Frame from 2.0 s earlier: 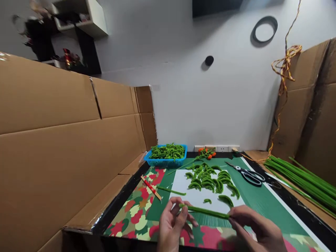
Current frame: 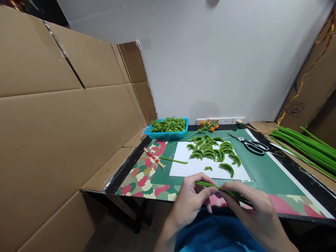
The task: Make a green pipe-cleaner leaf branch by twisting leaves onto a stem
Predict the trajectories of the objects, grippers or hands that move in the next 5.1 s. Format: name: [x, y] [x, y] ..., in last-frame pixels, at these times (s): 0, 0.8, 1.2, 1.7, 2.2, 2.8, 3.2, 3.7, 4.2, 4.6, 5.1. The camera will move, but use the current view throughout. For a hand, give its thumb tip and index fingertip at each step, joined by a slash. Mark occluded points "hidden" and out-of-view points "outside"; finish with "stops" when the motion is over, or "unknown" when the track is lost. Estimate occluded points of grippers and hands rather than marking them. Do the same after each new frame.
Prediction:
green pipe cleaner: [219, 188] [224, 182] [219, 174] [223, 181] [224, 180] [222, 180] [219, 184] [223, 190] [222, 186] [228, 191] [230, 187]
left hand: [221, 186]/[217, 189] [218, 177]/[213, 185] [214, 171]/[210, 178] [224, 183]/[218, 188] [220, 178]/[218, 183] [217, 177]/[214, 183] [219, 183]/[215, 191] [226, 190]/[222, 199] [223, 184]/[218, 192] [230, 191]/[223, 194] [230, 187]/[228, 192]
right hand: [223, 193]/[221, 194] [232, 181]/[231, 182] [228, 182]/[222, 179] [226, 188]/[225, 198] [227, 187]/[224, 191] [231, 188]/[226, 192] [228, 189]/[222, 188] [229, 192]/[223, 190] [234, 190]/[227, 186] [244, 201]/[232, 194] [251, 205]/[230, 190]

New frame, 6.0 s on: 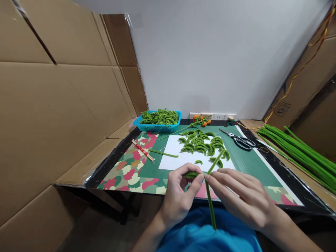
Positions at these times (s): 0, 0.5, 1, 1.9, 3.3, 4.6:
green pipe cleaner: [206, 177] [212, 182] [216, 172] [242, 170] [208, 177] [207, 174]
left hand: [205, 174]/[204, 179] [205, 188]/[213, 192] [203, 167]/[199, 175] [225, 192]/[219, 186] [209, 169]/[206, 178] [209, 173]/[209, 177]
right hand: [221, 189]/[207, 182] [208, 179]/[216, 192] [215, 171]/[219, 183] [244, 169]/[237, 168] [209, 174]/[215, 190] [219, 167]/[213, 159]

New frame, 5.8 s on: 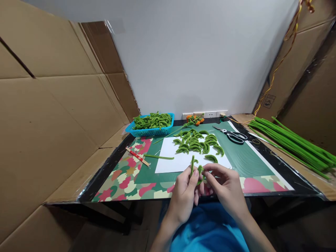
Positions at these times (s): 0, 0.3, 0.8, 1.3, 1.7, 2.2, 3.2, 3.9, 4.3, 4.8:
green pipe cleaner: [197, 173] [199, 173] [197, 173] [198, 173] [197, 172] [197, 173] [197, 174] [194, 175] [195, 177] [195, 180]
left hand: [199, 169]/[201, 181] [202, 170]/[202, 183] [200, 168]/[201, 182] [202, 169]/[202, 181] [200, 168]/[199, 174] [203, 171]/[199, 178] [206, 172]/[202, 180] [207, 171]/[205, 175] [209, 175]/[206, 179] [208, 177]/[202, 184]
right hand: [203, 170]/[201, 171] [202, 171]/[200, 172] [202, 170]/[200, 172] [205, 170]/[204, 167] [203, 171]/[202, 170] [205, 173]/[203, 174] [209, 168]/[205, 171] [208, 168]/[205, 174] [209, 169]/[208, 174] [207, 171]/[206, 178]

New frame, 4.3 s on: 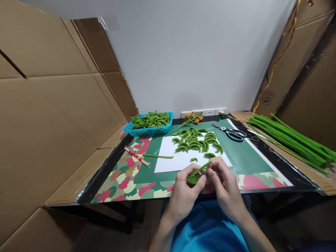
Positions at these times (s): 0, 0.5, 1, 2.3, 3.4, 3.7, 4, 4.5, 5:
left hand: [208, 174]/[205, 178] [207, 175]/[201, 182] [202, 169]/[201, 171] [200, 166]/[200, 170] [202, 170]/[199, 168] [203, 169]/[199, 167] [203, 169]/[200, 169] stops
right hand: [209, 168]/[207, 173] [206, 170]/[205, 176] [204, 170]/[201, 170] [201, 174]/[199, 172] [203, 172]/[201, 168] [202, 173]/[199, 172] [201, 173]/[199, 174] [198, 175]/[204, 176] [203, 169]/[202, 171]

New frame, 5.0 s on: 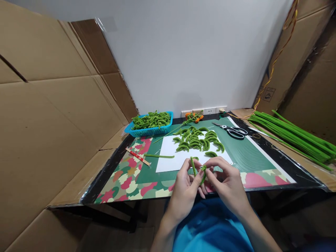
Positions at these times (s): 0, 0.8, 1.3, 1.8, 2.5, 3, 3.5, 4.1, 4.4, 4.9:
left hand: [205, 168]/[202, 169] [204, 168]/[201, 173] [206, 170]/[204, 176] [205, 171]/[204, 174] [204, 170]/[202, 176] [203, 167]/[204, 172] [202, 174]/[200, 181] [202, 170]/[203, 175] [201, 172]/[200, 176] [203, 172]/[198, 175]
right hand: [204, 168]/[203, 169] [206, 168]/[204, 165] [206, 170]/[202, 167] [210, 169]/[206, 167] [207, 170]/[202, 167] [206, 172]/[200, 166] [208, 173]/[198, 172] [206, 175]/[197, 169] [203, 180]/[197, 173] [206, 175]/[200, 173]

